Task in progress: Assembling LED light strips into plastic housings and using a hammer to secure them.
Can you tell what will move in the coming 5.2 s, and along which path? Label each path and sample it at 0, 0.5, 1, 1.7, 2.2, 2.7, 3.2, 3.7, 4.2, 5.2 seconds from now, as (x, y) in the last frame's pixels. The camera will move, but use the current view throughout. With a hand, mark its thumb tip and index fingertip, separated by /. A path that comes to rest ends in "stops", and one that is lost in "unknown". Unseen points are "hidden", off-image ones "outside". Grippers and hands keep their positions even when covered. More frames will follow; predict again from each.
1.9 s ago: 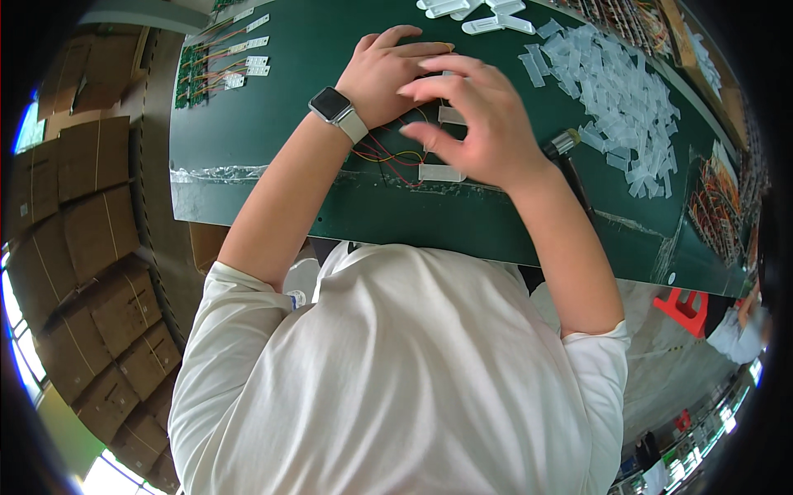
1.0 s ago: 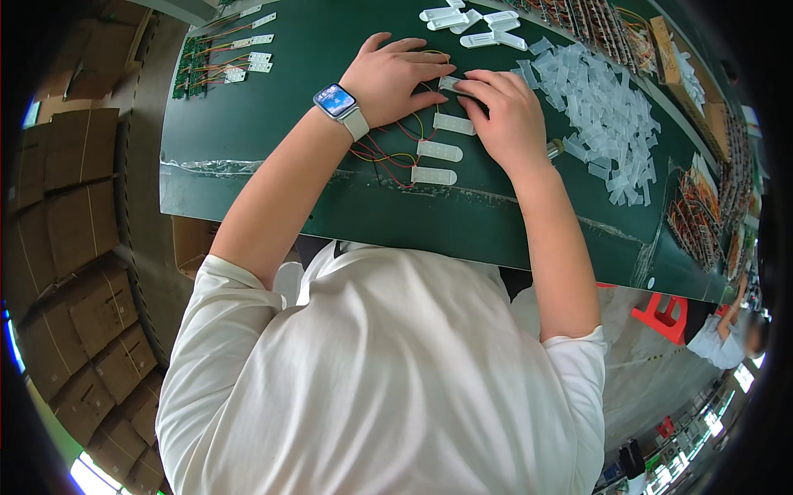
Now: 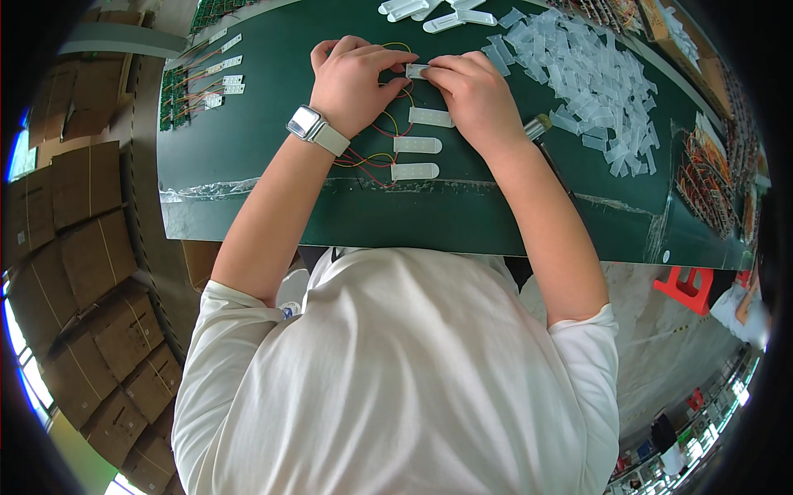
translucent plastic cover: hidden hidden hidden hidden (496, 61) (471, 76) (466, 72) (435, 70) stops
left hand: (399, 82)/(411, 60) (402, 76)/(407, 59) (406, 86)/(407, 58) (409, 91)/(406, 52) (408, 93)/(405, 54) (417, 90)/(413, 54) unknown
right hand: (445, 85)/(425, 71) (444, 83)/(426, 70) (444, 83)/(426, 69) (444, 79)/(433, 67) (490, 68)/(501, 59) (481, 85)/(484, 84) (471, 81)/(471, 74) (434, 73)/(435, 60) (434, 76)/(432, 63) (435, 78)/(430, 65)

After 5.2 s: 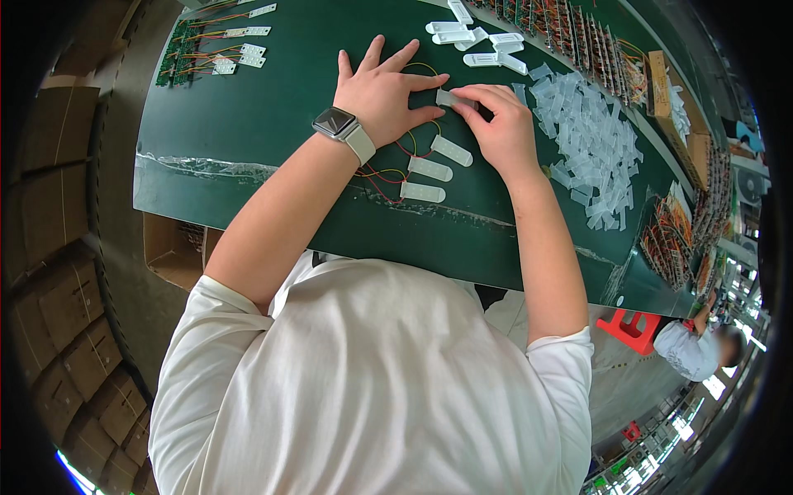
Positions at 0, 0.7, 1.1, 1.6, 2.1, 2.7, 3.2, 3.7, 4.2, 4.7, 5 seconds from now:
green circuit board with wired LED strips in housings: (389, 151) (389, 151) (389, 151) (389, 151) (389, 151) (389, 151) (389, 151) (340, 155) (302, 187) (129, 324) (141, 261)
white plastic LED housing: (456, 100) (459, 101) (459, 101) (459, 101) (459, 101) (459, 101) (459, 101) (460, 105) (398, 109) (127, 276) hidden
translucent plastic cover: (456, 100) (459, 101) (459, 101) (459, 101) (459, 101) (459, 101) (459, 101) (460, 105) (398, 109) (127, 276) hidden
black-handled hammer: (557, 198) (557, 198) (537, 192) (488, 138) (494, 141) (510, 146) (515, 160) (513, 158) (507, 145) (537, 133) (550, 127)
right hand: (456, 106)/(456, 93) (542, 237)/(562, 228) (547, 221)/(550, 220) (494, 187)/(505, 165) (511, 181)/(519, 155) (517, 188)/(530, 162) (545, 208)/(567, 196) (515, 209)/(531, 189) (515, 192)/(527, 176) (545, 178)/(553, 162) (557, 175)/(565, 159)

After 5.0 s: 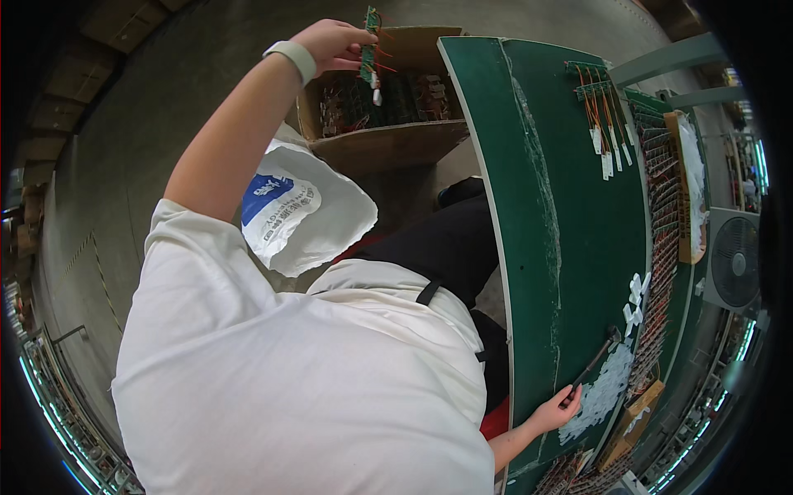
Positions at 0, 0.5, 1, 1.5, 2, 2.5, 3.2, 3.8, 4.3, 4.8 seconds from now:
black-handled hammer: (592, 364) (588, 375) (587, 378) (581, 365) (583, 361) (583, 360) (572, 384) (569, 390) stops
green circuit board with bare wired LED strips: (593, 89) (593, 89) (593, 89) (593, 89) (593, 89) (584, 71) (628, 211) (582, 222) stops
left hand: (381, 37)/(377, 42) (454, 90)/(451, 92) (421, 107)/(420, 111) (383, 27)/(382, 24) (571, 77)/(552, 58) (572, 47)/(563, 40) (609, 161)/(601, 161) (523, 181)/(544, 161) (524, 201)/(538, 178) (523, 209)/(541, 192)
right hand: (568, 387)/(578, 384) (565, 398)/(574, 395) (562, 400)/(572, 398) (554, 389)/(566, 386) (552, 381)/(569, 379) (549, 374)/(566, 376) (537, 403)/(549, 407) (559, 444)/(567, 446) (622, 425)/(612, 420) (618, 434)/(613, 426)

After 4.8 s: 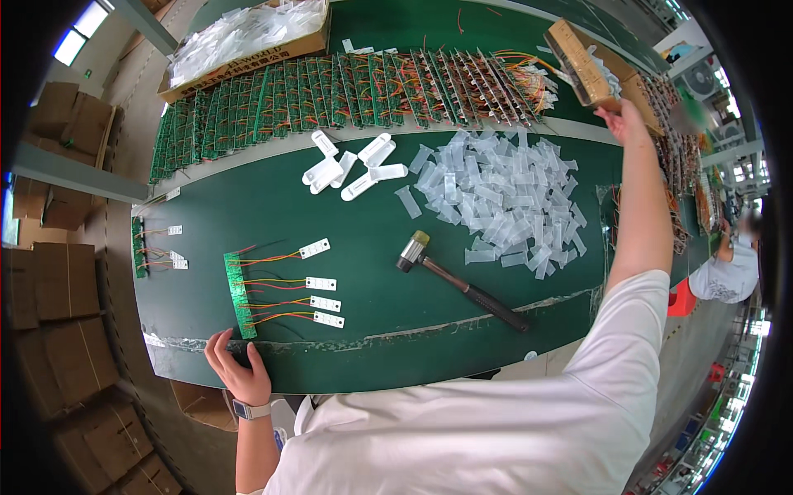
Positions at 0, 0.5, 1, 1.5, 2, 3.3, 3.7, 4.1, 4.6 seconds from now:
cardboard tray of white housings: (601, 77) (626, 61) (600, 76) (578, 71) (603, 55) (617, 62) (642, 76) (633, 73) (378, 116)
bunch of circuit boards with orange wires: (527, 82) (527, 82) (527, 82) (527, 82) (527, 82) (540, 89) (543, 89) (540, 96) (540, 96)
right hand: (614, 95)/(600, 100) (640, 93)/(624, 91) (603, 96)/(585, 92) (580, 93)/(567, 91) (604, 86)/(589, 96) (619, 90)/(603, 97) (644, 105)/(629, 111) (665, 150)/(659, 139) (492, 106)/(486, 94)

